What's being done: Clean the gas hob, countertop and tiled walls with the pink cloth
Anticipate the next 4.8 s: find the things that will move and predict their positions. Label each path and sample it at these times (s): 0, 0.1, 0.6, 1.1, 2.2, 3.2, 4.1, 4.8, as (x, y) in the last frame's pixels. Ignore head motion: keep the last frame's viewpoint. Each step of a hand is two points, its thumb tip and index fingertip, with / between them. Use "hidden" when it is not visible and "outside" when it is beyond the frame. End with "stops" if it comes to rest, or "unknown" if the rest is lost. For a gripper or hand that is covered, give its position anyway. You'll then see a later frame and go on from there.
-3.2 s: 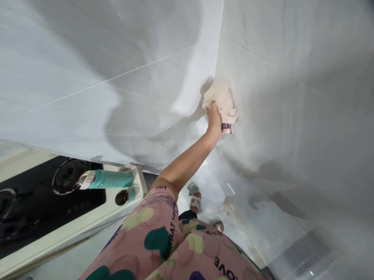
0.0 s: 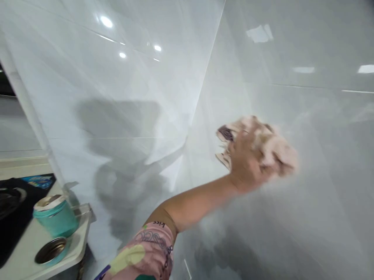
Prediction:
pink cloth: (260, 145) (273, 169) (221, 224) (177, 271) outside hidden hidden outside
left hand: (284, 160)/(269, 136) (296, 199)/(288, 170) unknown

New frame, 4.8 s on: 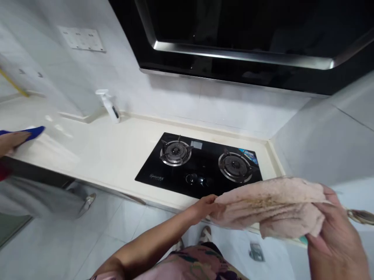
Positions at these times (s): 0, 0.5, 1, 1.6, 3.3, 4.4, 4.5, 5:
pink cloth: (270, 206) (248, 197) (244, 201) (258, 190) (237, 147) (242, 148) (247, 148) (259, 161)
left hand: (224, 206)/(223, 204) (206, 197)/(203, 199) (196, 193)/(192, 198) (174, 194)/(173, 196) unknown

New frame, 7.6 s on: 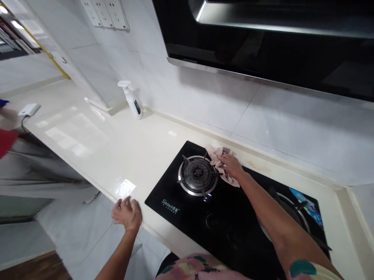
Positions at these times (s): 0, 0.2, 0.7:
pink cloth: (223, 163) (232, 178) (219, 197)
right hand: (224, 166)/(217, 159) (228, 181)/(225, 173) (206, 207)/(210, 197)

